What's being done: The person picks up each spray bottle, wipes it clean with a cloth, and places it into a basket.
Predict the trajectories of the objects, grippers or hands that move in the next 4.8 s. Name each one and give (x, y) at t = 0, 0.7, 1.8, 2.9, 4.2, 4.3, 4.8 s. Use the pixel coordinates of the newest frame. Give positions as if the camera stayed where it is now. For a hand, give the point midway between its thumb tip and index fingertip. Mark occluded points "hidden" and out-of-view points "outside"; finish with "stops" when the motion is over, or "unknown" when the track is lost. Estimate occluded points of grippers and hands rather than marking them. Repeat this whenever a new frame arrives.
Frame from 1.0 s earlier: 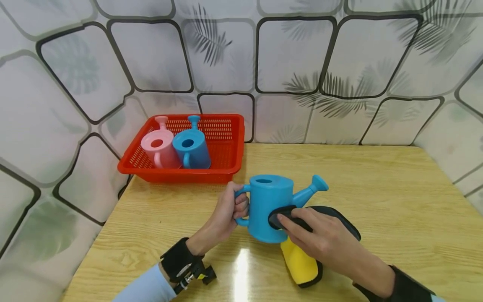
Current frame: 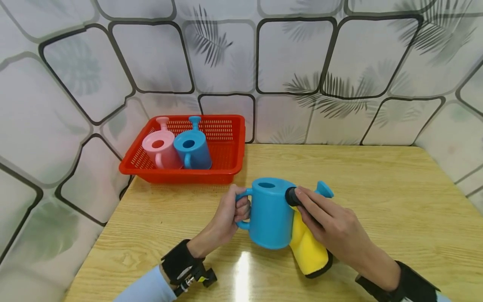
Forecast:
blue plastic watering can: (272, 213) (270, 208) (260, 194) (271, 210) (273, 200) (273, 196) (270, 191)
yellow and dark grey cloth: (309, 246) (305, 250) (306, 255) (316, 234) (313, 238) (312, 236) (306, 237)
left hand: (242, 198) (237, 195) (225, 187) (236, 200) (244, 203) (244, 200) (243, 197)
right hand: (298, 202) (293, 210) (290, 219) (314, 193) (310, 198) (313, 197) (310, 206)

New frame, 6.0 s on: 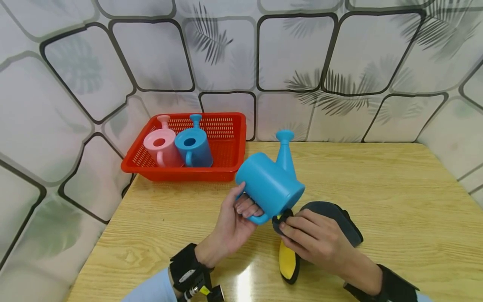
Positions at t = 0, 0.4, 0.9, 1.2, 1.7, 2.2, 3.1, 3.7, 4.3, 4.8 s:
blue plastic watering can: (270, 185) (270, 184) (269, 184) (267, 184) (267, 184) (266, 183) (264, 182) (261, 185) (267, 200) (282, 211)
yellow and dark grey cloth: (325, 212) (326, 212) (295, 240) (298, 231) (298, 229) (291, 240) (326, 213) (293, 231) (333, 204) (348, 191)
left hand: (240, 194) (240, 194) (237, 194) (235, 194) (234, 194) (233, 194) (232, 193) (229, 193) (232, 203) (252, 222)
right hand: (281, 234) (281, 232) (293, 217) (304, 205) (305, 205) (290, 218) (277, 232) (297, 211) (343, 167) (336, 149)

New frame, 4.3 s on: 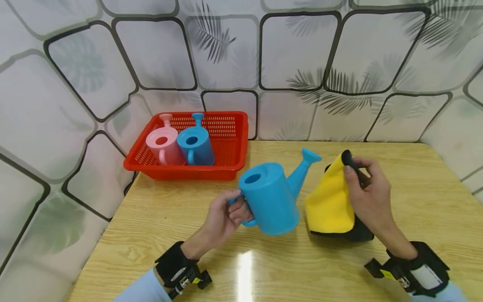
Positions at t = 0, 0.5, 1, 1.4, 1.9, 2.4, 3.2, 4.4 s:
blue plastic watering can: (269, 199) (284, 210) (274, 201) (275, 203) (278, 213) (277, 210) (277, 212) (273, 208)
yellow and dark grey cloth: (335, 203) (350, 190) (350, 202) (343, 204) (300, 197) (343, 203) (303, 201) (328, 192)
left hand: (234, 202) (254, 221) (254, 220) (254, 222) (254, 225) (251, 223) (250, 225) (255, 231)
right hand: (346, 166) (339, 148) (280, 208) (284, 231) (289, 204) (288, 233) (299, 209) (312, 224)

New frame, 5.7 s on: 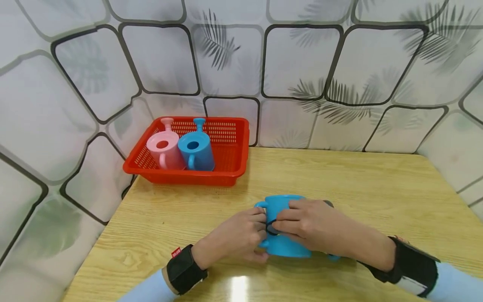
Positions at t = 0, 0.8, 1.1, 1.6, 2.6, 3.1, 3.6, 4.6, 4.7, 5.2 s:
blue plastic watering can: (279, 212) (281, 215) (281, 216) (287, 230) (280, 225) (276, 220) (276, 218) (284, 226) stops
yellow and dark grey cloth: (272, 228) (328, 212) (276, 230) (330, 231) (293, 214) (332, 210) (331, 207) (328, 221) stops
right hand: (277, 232) (279, 247) (284, 233) (297, 202) (294, 218) (291, 248) (298, 251) (313, 200) (314, 200) (312, 206)

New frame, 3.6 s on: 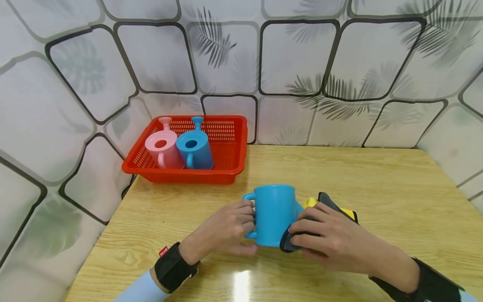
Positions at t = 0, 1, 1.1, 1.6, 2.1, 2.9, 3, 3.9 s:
blue plastic watering can: (275, 216) (282, 223) (282, 223) (282, 223) (276, 216) (276, 218) (276, 218) (273, 221)
yellow and dark grey cloth: (328, 204) (325, 217) (326, 217) (325, 219) (312, 203) (311, 207) (311, 206) (316, 209)
right hand: (296, 248) (310, 197) (312, 196) (309, 202) (307, 232) (310, 221) (312, 224) (319, 236)

